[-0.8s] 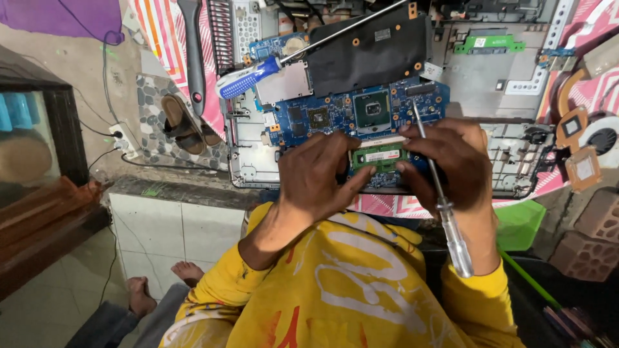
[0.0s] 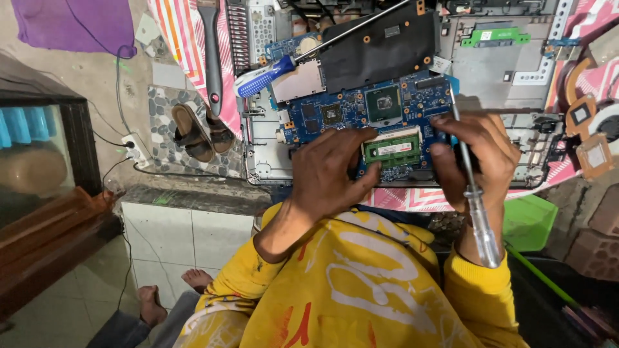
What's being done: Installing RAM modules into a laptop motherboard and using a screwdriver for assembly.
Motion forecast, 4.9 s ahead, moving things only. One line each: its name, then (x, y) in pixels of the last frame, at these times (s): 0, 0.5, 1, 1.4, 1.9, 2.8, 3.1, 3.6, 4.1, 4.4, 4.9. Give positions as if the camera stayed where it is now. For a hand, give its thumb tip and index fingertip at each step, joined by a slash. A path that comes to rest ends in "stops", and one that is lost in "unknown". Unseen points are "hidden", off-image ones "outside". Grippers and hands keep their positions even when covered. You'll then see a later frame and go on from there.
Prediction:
clear-handled screwdriver: (472, 189) (446, 189) (449, 187) (468, 194) (480, 189) (478, 188) (511, 189) (493, 183) (516, 183) (552, 174) (560, 187)
left hand: (374, 163)/(375, 132) (374, 160)/(371, 132) (376, 159)/(374, 134) (387, 166)/(386, 138) (389, 161)/(384, 137) (395, 154)/(390, 136) (399, 153)/(392, 136) (413, 175)/(406, 151) (424, 129)/(419, 85) (468, 125)/(480, 92) (471, 99)/(480, 83)
right hand: (427, 141)/(437, 127) (404, 159)/(413, 135) (403, 158)/(416, 135) (426, 142)/(434, 125) (453, 137)/(455, 123) (443, 128)/(451, 114) (510, 149)/(482, 102) (474, 116)/(483, 116) (493, 121)/(487, 110) (526, 122)/(536, 118) (541, 140)/(554, 139)

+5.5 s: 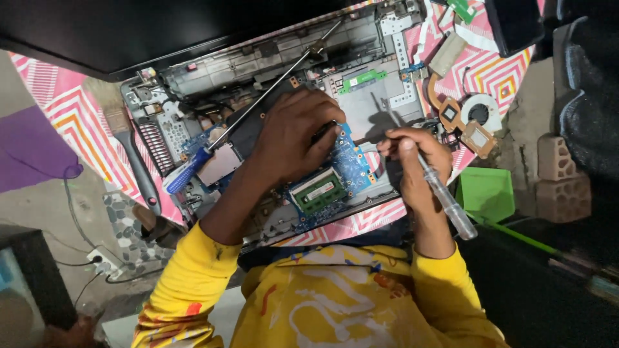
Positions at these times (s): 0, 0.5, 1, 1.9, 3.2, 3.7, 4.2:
left hand: (341, 128)/(343, 124) (341, 128)/(342, 120) (344, 130)/(341, 122) (485, 313)/(486, 312) (437, 273)/(443, 270) (433, 295)/(445, 280) (197, 188)/(150, 167)
right hand: (401, 138)/(387, 134) (386, 141)/(378, 136) (422, 144)/(388, 138) (481, 149)/(478, 148) unknown

